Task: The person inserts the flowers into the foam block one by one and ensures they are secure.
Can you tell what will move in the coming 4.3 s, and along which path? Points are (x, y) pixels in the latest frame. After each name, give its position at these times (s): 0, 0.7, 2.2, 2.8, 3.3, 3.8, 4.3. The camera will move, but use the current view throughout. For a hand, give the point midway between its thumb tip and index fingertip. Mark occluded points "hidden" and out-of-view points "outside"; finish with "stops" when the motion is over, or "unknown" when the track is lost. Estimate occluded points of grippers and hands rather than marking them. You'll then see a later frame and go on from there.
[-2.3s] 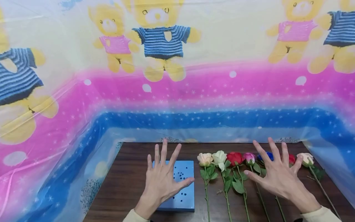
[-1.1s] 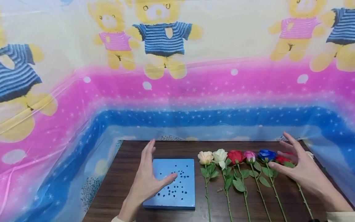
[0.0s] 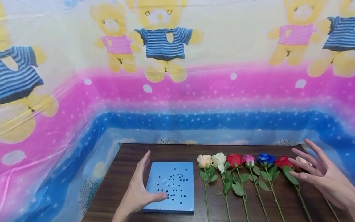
peach rose with dark stem: (307, 168) (307, 168) (307, 168) (307, 168) (307, 168) (307, 168) (299, 171)
left hand: (155, 167) (156, 181) unknown
right hand: (292, 152) (307, 162) (309, 176) (308, 182) (307, 186) (310, 188) (314, 185)

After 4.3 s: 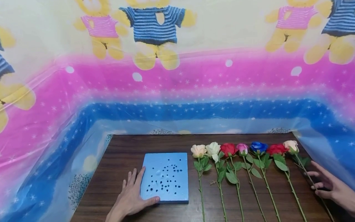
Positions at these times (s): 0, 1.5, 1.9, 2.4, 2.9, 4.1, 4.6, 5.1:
peach rose with dark stem: (304, 169) (317, 156) (312, 151) (294, 142) (278, 136) (240, 128) (222, 126) (203, 127)
right hand: (303, 172) (302, 162) (297, 154) (280, 146) (266, 141) (231, 130) (213, 131) (195, 131)

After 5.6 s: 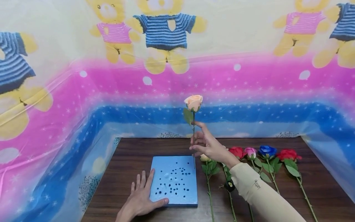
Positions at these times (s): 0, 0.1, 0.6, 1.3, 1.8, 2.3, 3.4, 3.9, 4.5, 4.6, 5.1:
peach rose with dark stem: (194, 128) (190, 128) (176, 130) (163, 133) (160, 133) (159, 136) (156, 135) stops
right hand: (188, 133) (185, 133) (171, 135) (159, 136) (156, 136) (155, 140) (162, 139) (189, 132) (265, 145) (277, 150) (304, 163)

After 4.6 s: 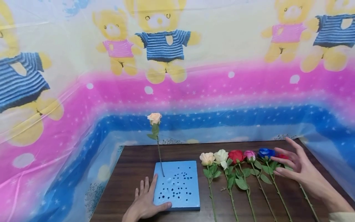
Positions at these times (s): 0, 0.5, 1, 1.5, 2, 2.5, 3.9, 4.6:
large red rose: (298, 183) (298, 183) (298, 183) (298, 183) (298, 177) (300, 176) (303, 158) (292, 145)
right hand: (273, 150) (301, 162) (295, 178) (292, 183) (292, 184) (296, 179) (291, 164) (280, 155)

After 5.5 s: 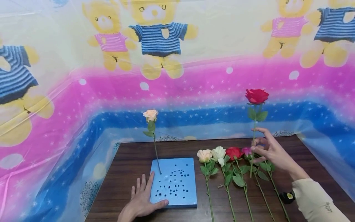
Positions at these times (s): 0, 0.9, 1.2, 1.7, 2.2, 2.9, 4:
large red rose: (255, 128) (220, 119) (213, 119) (200, 118) (188, 121) (176, 126) (171, 131)
right hand: (244, 136) (212, 128) (205, 128) (193, 129) (182, 130) (171, 135) (167, 139)

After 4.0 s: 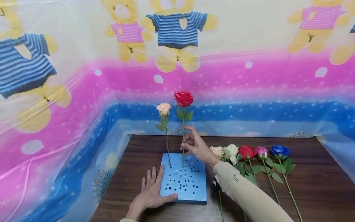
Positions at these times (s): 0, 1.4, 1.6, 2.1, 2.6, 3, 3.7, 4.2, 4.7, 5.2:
right hand: (178, 134) (176, 142) (176, 142) (177, 141) (184, 135) (194, 131) (217, 126) (229, 125) (249, 124) (272, 129)

